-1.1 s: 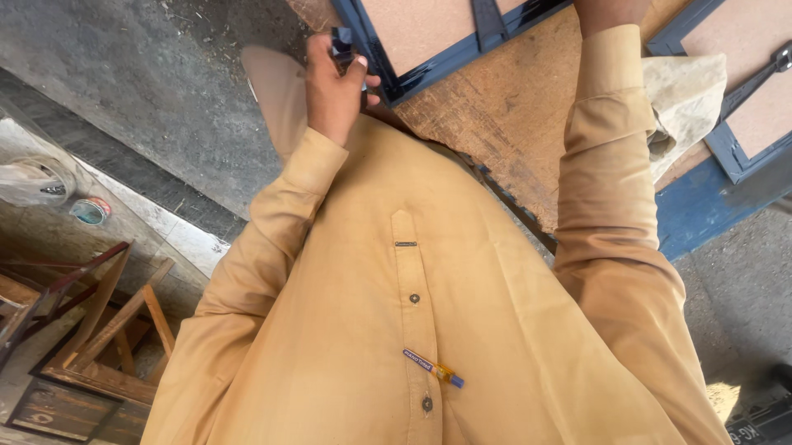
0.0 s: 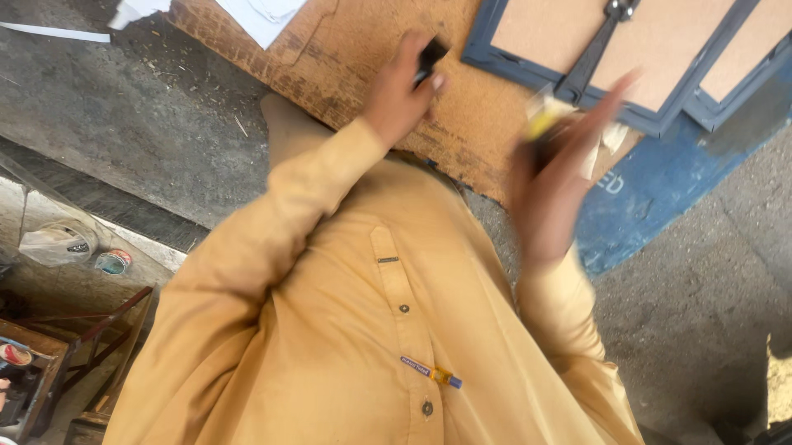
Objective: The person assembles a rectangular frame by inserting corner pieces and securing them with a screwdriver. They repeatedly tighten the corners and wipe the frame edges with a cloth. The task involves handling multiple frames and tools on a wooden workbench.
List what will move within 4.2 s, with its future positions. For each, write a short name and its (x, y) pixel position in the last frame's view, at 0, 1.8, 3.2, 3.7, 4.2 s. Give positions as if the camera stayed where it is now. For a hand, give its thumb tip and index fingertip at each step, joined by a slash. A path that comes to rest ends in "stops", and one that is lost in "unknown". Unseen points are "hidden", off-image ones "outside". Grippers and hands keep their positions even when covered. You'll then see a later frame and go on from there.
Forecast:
black tape roll: (428, 62) hidden (160, 31) (144, 61) (141, 55)
yellow and black utility knife: (542, 130) outside outside hidden hidden
left hand: (439, 76)/(430, 37) outside (163, 59)/(143, 12) (149, 52)/(145, 77) (149, 35)/(143, 64)
right hand: (547, 137)/(658, 100) outside outside unknown

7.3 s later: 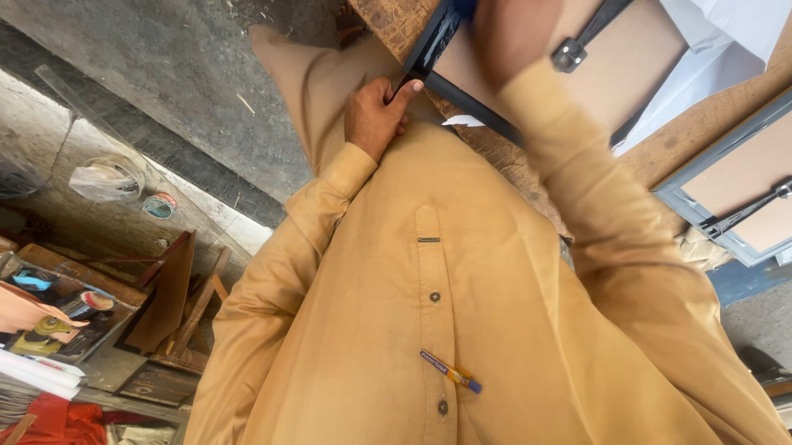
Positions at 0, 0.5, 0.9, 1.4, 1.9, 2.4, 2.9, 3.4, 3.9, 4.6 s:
black tape roll: (394, 101) (385, 100) (388, 98) (391, 94) (381, 52) outside outside outside outside (513, 172)
yellow and black utility knife: hidden hidden hidden (448, 90) (505, 107) (608, 120) (584, 144) (590, 140) (619, 131) (647, 146)
dark blue cloth: (465, 10) (496, 141) (527, 170) stops
grey picture frame with stand: (569, 56) (569, 56) (569, 56) (569, 56) (569, 56) (563, 41) (562, 63) (604, 53) (611, 51) (596, 163)
left hand: (415, 82)/(391, 112) (413, 81)/(386, 103) (411, 79)/(389, 102) (413, 75)/(395, 102) (413, 74)/(398, 103) (403, 3)/outside outside outside outside (512, 183)/(510, 176)
right hand: (469, 6)/outside (514, 117)/(524, 100) unknown

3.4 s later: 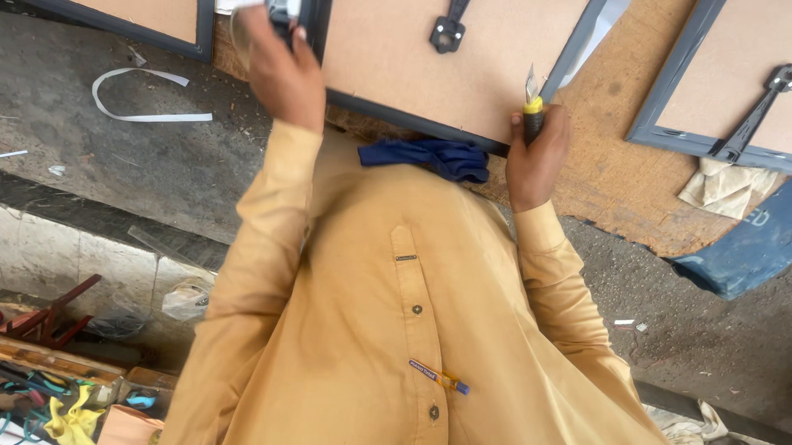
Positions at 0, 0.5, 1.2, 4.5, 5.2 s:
black tape roll: (266, 25) (288, 39) (462, 171) hidden hidden
yellow and black utility knife: (532, 116) (564, 97) (591, 106) stops
dark blue cloth: (427, 157) (427, 157) (427, 157) (427, 157) (515, 228)
grey picture frame with stand: (445, 43) (440, 40) (469, 131) stops
left hand: (297, 27)/(263, 7) (311, 46)/(286, 30) (465, 182)/(463, 176) (466, 165)/(461, 175) (454, 167)/(452, 173)
right hand: (514, 114)/(533, 119) (539, 99)/(568, 106) (522, 141)/(456, 155) outside (547, 206)/(535, 184)

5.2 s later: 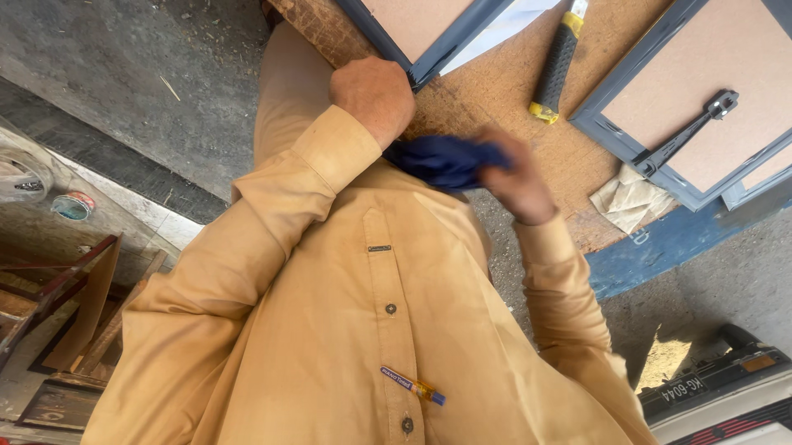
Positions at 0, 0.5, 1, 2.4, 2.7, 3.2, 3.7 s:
black tape roll: hidden hidden hidden (392, 127) (398, 122) (340, 72) (318, 63)
yellow and black utility knife: (559, 59) (559, 59) (559, 59) (440, 113) (488, 110) outside hidden
dark blue cloth: (445, 161) (434, 44) outside (555, 138) stops
grey picture frame with stand: (421, 22) (421, 22) (421, 22) (421, 22) (421, 22) (430, 12) outside
left hand: (392, 95)/(387, 102) (400, 90)/(396, 98) (401, 96)/(394, 104) (405, 93)/(400, 109) (408, 95)/(405, 110) (347, 53)/(347, 58) (327, 46)/(311, 33)
right hand: (479, 166)/(474, 138) (439, 92)/(433, 69) (493, 36)/outside (442, 130)/(448, 103) (486, 115)/(494, 97) outside outside

